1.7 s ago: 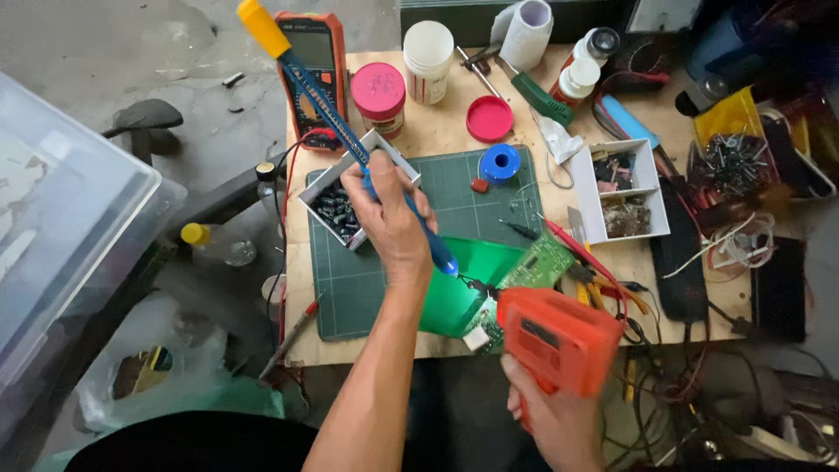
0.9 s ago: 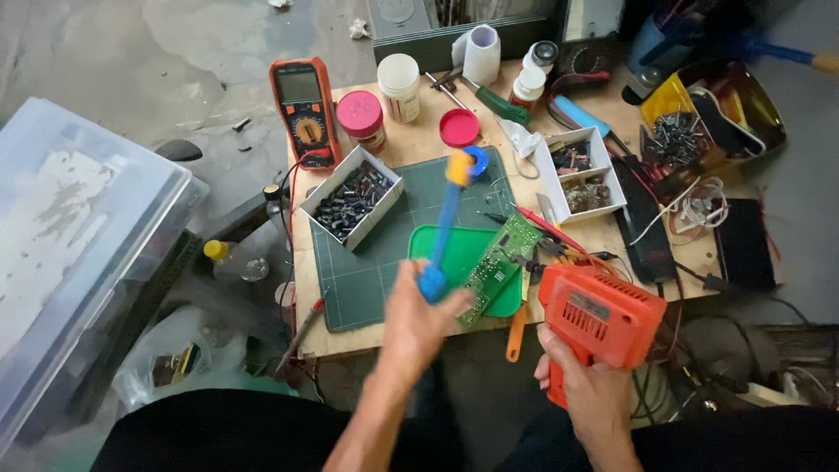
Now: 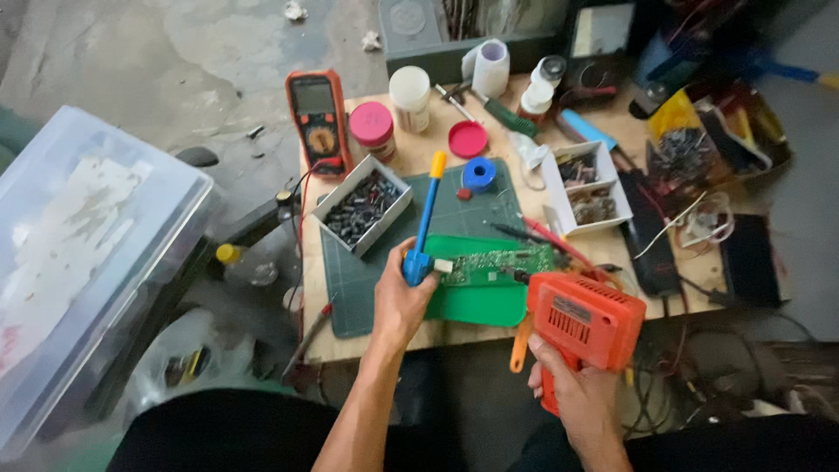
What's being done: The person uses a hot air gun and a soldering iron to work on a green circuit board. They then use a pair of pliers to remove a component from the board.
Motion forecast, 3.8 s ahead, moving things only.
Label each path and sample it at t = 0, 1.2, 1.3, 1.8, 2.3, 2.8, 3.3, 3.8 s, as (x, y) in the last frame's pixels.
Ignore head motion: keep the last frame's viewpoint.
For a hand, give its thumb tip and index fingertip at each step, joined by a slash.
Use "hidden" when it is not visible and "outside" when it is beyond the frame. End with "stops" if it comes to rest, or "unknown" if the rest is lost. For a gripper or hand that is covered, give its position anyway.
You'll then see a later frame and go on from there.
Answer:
orange soldering gun: (583, 323) (681, 237) (694, 253) (566, 300) (558, 297) (555, 293) (555, 293) (614, 287)
left hand: (435, 275)/(419, 243) (438, 273)/(408, 237) (435, 274)/(417, 241) (436, 269)/(414, 242) (433, 261)/(416, 244) (433, 262)/(416, 245) (437, 261)/(414, 242) (445, 285)/(426, 276)
right hand: (535, 338)/(536, 358) (632, 254)/(657, 272) (633, 264)/(630, 280) (522, 320)/(523, 323) (517, 316)/(519, 319) (514, 315)/(519, 325) (515, 314)/(515, 320) (558, 298)/(552, 330)

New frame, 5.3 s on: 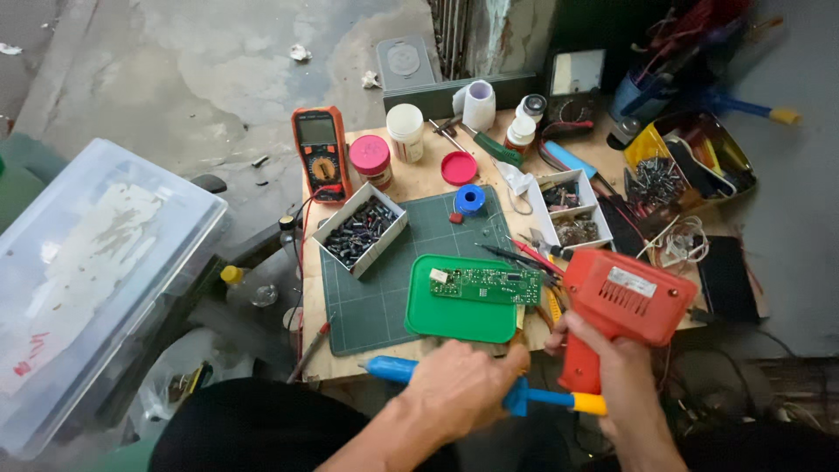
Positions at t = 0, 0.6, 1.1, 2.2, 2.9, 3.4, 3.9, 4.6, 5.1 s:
blue desoldering pump with yellow cap: (488, 388) (500, 382) (367, 207) (370, 203) (363, 190) (373, 185) (376, 181) (329, 174) (487, 401)
orange soldering gun: (623, 302) (674, 291) (552, 308) (542, 307) (542, 307) (543, 307) (542, 306) (608, 313) (666, 314)
left hand: (503, 405)/(506, 363) (513, 394)/(518, 356) (398, 191)/(392, 201) (402, 188)/(397, 194) (378, 188)/(386, 195) (387, 184)/(394, 190) (393, 182)/(399, 188) (377, 172)/(349, 156) (472, 422)/(493, 377)
right hand: (569, 316)/(563, 322) (611, 299)/(605, 290) (513, 329)/(520, 344) (507, 324)/(509, 333) (507, 325)/(509, 324) (507, 325)/(508, 325) (507, 324)/(510, 327) (556, 321)/(548, 318) (606, 324)/(590, 321)

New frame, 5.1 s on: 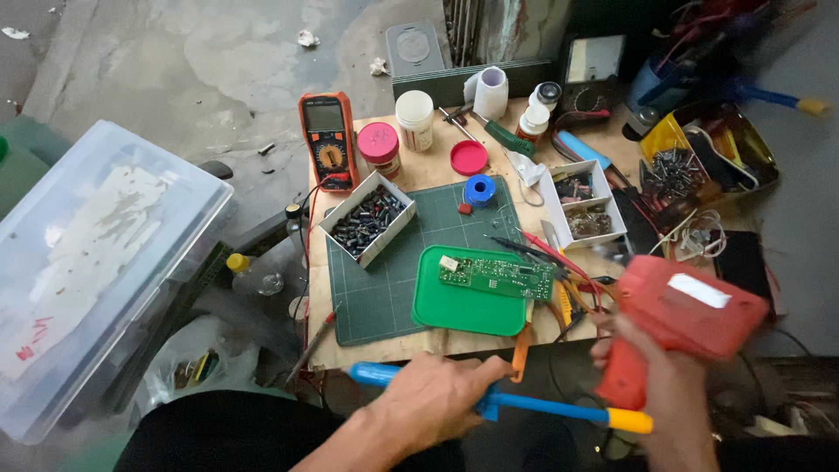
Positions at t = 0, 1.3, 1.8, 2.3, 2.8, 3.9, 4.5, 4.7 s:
blue desoldering pump with yellow cap: (496, 397) (451, 292) (444, 276) (441, 289) (407, 265) (351, 219) stops
orange soldering gun: (682, 312) (733, 333) (684, 340) (663, 353) (670, 363) (551, 345) stops
green circuit board: (496, 277) (496, 277) (496, 277) (496, 288) (488, 295) stops
left hand: (480, 418)/(502, 373) (445, 301)/(457, 272) (458, 304)/(462, 245) (455, 309)/(455, 278) (436, 280)/(418, 235) (390, 205)/(381, 208) stops
right hand: (619, 322)/(602, 318) (657, 324)/(647, 331) (626, 338)/(630, 330) (606, 351)/(606, 347) (606, 361)/(596, 356) (510, 356)/(507, 371) stops

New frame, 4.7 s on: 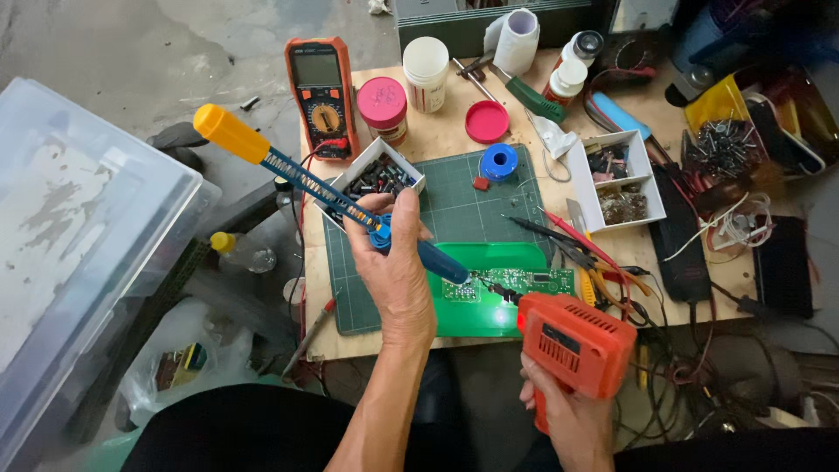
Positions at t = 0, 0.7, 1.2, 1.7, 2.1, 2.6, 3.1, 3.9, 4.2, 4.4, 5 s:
blue desoldering pump with yellow cap: (354, 214) (360, 213) (355, 214) (360, 209) (360, 207) (366, 204) (370, 202) (297, 206) (469, 345) (479, 402) (517, 435)
orange soldering gun: (574, 345) (573, 346) (574, 344) (575, 344) (575, 345) (574, 344) (574, 343) (626, 363) (741, 362) (768, 357) (679, 355)
left hand: (404, 196)/(391, 201) (409, 198)/(395, 205) (402, 196)/(390, 200) (407, 191)/(394, 193) (407, 190)/(393, 191) (414, 190)/(400, 189) (416, 191)/(402, 193) (372, 184)/(357, 191) (461, 358)/(443, 338) (460, 412)/(451, 395) (546, 449)/(551, 414)
right hand: (528, 355)/(526, 375) (525, 355)/(523, 369) (530, 350)/(525, 369) (529, 351)/(525, 372) (529, 353)/(525, 372) (528, 351)/(523, 370) (529, 351)/(524, 369) (555, 355)/(570, 344) (650, 350)/(679, 323) (682, 346)/(681, 337) (612, 352)/(609, 344)

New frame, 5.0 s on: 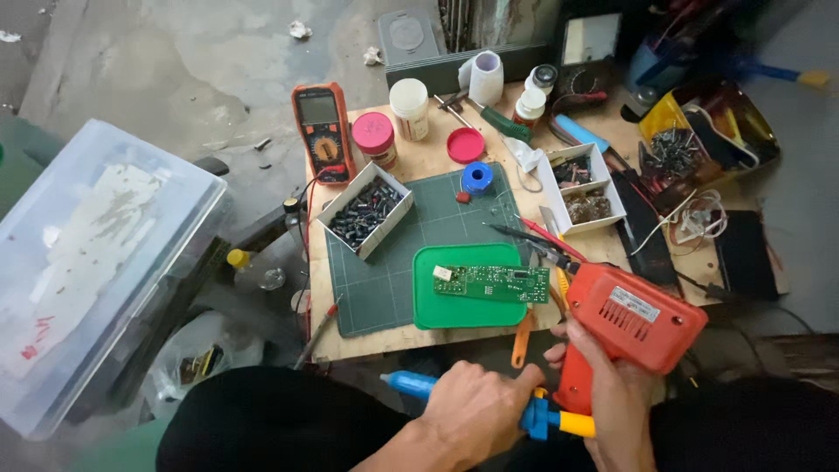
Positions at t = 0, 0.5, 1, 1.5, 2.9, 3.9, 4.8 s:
blue desoldering pump with yellow cap: (498, 408) (483, 371) (381, 270) (417, 268) (358, 218) (357, 195) (360, 197)
orange soldering gun: (629, 321) (658, 318) (671, 215) (654, 262) (562, 324) stops
left hand: (524, 418)/(527, 387) (459, 367)/(469, 355) (413, 276)/(406, 270) (442, 269)/(429, 291) (379, 219)/(378, 221) (385, 189)/(383, 193) (389, 192)/(387, 195)
right hand: (572, 324)/(572, 319) (597, 316)/(592, 319) (624, 235)/(640, 230) (601, 272)/(595, 282) (523, 337)/(520, 352) stops

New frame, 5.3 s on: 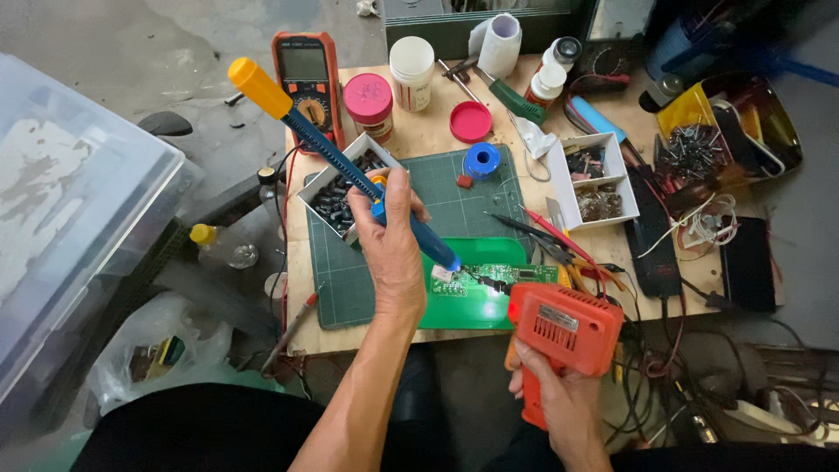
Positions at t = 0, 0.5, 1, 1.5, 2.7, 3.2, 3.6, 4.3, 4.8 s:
blue desoldering pump with yellow cap: (359, 180) (360, 179) (353, 176) (354, 176) (366, 165) (373, 162) (370, 155) (516, 409) (500, 408)
orange soldering gun: (564, 332) (564, 331) (562, 326) (563, 326) (562, 323) (563, 324) (575, 328) (728, 328) (688, 323)
left hand: (395, 178)/(391, 180) (384, 179)/(384, 184) (365, 180)/(383, 178) (367, 177)/(383, 178) (379, 172)/(394, 171) (386, 168)/(398, 180) (388, 167)/(400, 183) (488, 424)/(513, 378) (477, 423)/(489, 394)
right hand: (521, 342)/(514, 355) (519, 341)/(514, 351) (518, 337)/(515, 349) (516, 333)/(509, 358) (517, 332)/(512, 342) (517, 333)/(512, 341) (528, 334)/(519, 343) (660, 323)/(650, 313) (626, 329)/(601, 330)

